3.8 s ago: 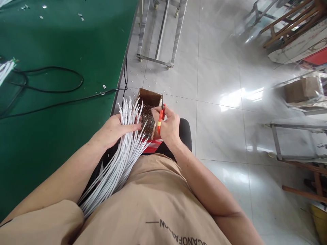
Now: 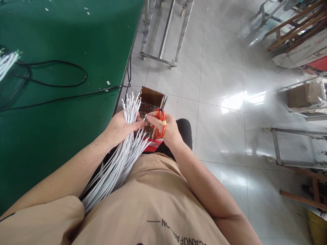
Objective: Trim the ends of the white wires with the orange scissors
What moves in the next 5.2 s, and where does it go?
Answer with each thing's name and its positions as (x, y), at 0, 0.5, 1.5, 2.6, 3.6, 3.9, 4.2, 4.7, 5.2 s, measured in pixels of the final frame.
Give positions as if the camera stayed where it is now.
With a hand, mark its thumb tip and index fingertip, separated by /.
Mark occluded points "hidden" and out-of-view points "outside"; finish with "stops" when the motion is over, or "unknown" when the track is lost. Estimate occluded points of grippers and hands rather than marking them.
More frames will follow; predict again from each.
orange scissors: (161, 116) (157, 119) (157, 108) (149, 126) (162, 115) (158, 116) (160, 115) (159, 118) (160, 114)
right hand: (148, 117)/(147, 120) (146, 122)/(147, 123) (141, 108)/(145, 114) (148, 128)/(156, 133) (149, 118)/(148, 119) (146, 120)/(146, 121) (147, 119)/(145, 119) (148, 119)/(147, 120) (147, 116)/(147, 118)

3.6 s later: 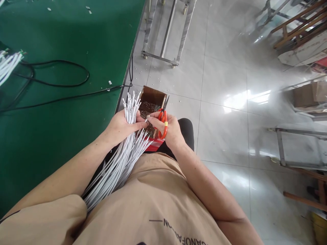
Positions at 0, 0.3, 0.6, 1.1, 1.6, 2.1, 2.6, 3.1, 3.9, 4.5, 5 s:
orange scissors: (163, 115) (160, 117) (162, 115) (161, 118) (162, 114) (164, 116) (169, 113) (165, 108) (166, 108) (165, 111) (152, 124)
left hand: (148, 124)/(141, 117) (149, 125)/(140, 119) (148, 125)/(141, 117) (146, 124)/(139, 118) (147, 123)/(140, 116) (144, 123)/(138, 117) (146, 121)/(145, 115) (148, 122)/(149, 117) (146, 118)/(141, 116) (147, 121)/(140, 113) (144, 120)/(137, 113)
right hand: (150, 118)/(150, 120) (148, 120)/(148, 121) (149, 119)/(147, 119) (150, 119)/(149, 120) (149, 116)/(148, 118) (150, 115)/(152, 123) (159, 111)/(156, 110) (153, 108)/(151, 109) (151, 107)/(151, 113) (151, 112)/(151, 119) (148, 125)/(155, 131)

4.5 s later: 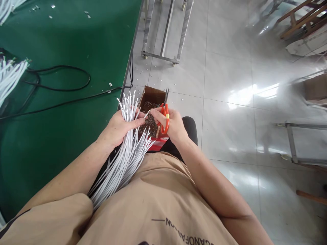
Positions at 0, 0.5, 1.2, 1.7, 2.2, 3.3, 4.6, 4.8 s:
orange scissors: (165, 110) (153, 123) (154, 125) (154, 126) (164, 113) (158, 115) (157, 123) (158, 123)
right hand: (151, 112)/(152, 119) (149, 125)/(157, 130) (154, 126)/(160, 132) (155, 127)/(161, 132) (151, 116)/(149, 116) (146, 114)/(147, 118) (159, 121)/(162, 125) (157, 121)/(162, 128)

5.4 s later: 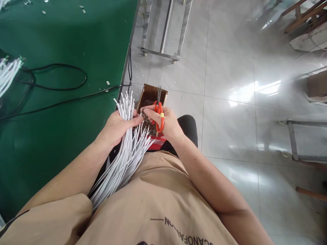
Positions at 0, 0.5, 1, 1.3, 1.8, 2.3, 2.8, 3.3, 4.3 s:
orange scissors: (159, 109) (153, 119) (153, 123) (153, 123) (159, 111) (161, 116) (168, 112) (157, 113) (154, 124)
left hand: (144, 118)/(138, 116) (145, 121)/(138, 115) (144, 121)/(139, 117) (145, 119)/(139, 116) (146, 122)/(140, 118) (146, 121)/(138, 116) (145, 123)/(145, 116) (147, 123)/(142, 116) (146, 121)/(138, 115)
right hand: (144, 111)/(143, 113) (151, 121)/(154, 125) (154, 124)/(160, 129) (155, 125)/(159, 130) (145, 116)/(144, 120) (148, 116)/(153, 122) (157, 110)/(154, 110) (143, 113)/(145, 120) (155, 126)/(160, 130)

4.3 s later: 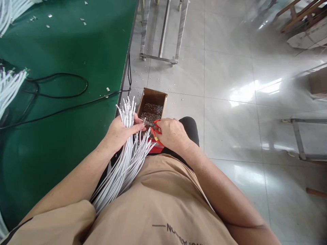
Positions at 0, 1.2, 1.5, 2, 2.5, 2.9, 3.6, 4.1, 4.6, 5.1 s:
orange scissors: (154, 128) (155, 128) (155, 128) (161, 116) (158, 117) (161, 118) (165, 115) (153, 120) (158, 122) (154, 128)
left hand: (146, 125)/(138, 120) (146, 124)/(140, 121) (144, 125)/(139, 121) (144, 125)/(139, 121) (147, 127)/(139, 120) (146, 125)/(140, 121) (145, 127)/(145, 121) (148, 131)/(146, 118) (146, 128)/(141, 123) (146, 128)/(137, 121)
right hand: (155, 130)/(160, 133) (156, 130)/(160, 134) (156, 130)/(160, 134) (147, 119)/(145, 119) (144, 120)/(144, 124) (147, 122)/(147, 123) (154, 114)/(153, 115) (143, 122)/(145, 125) (142, 121)/(147, 128) (147, 131)/(156, 135)

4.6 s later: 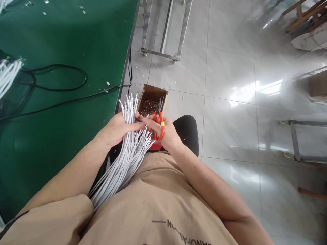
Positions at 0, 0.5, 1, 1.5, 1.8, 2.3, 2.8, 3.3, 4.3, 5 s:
orange scissors: (159, 119) (155, 125) (152, 127) (154, 127) (159, 122) (162, 119) (162, 116) (160, 121) (162, 116) (154, 125)
left hand: (147, 125)/(141, 119) (146, 125)/(138, 117) (145, 126)/(139, 122) (145, 124)/(141, 120) (145, 124)/(141, 122) (147, 126)/(141, 121) (147, 128)/(140, 119) (147, 127)/(139, 121) (149, 125)/(145, 113) (147, 123)/(140, 115)
right hand: (143, 117)/(148, 124) (147, 128)/(157, 133) (151, 129)/(158, 134) (154, 128)/(160, 134) (154, 125)/(155, 128) (150, 121)/(150, 121) (149, 119)/(147, 121) (146, 121)/(150, 128) (148, 116)/(153, 125) (149, 128)/(156, 134)

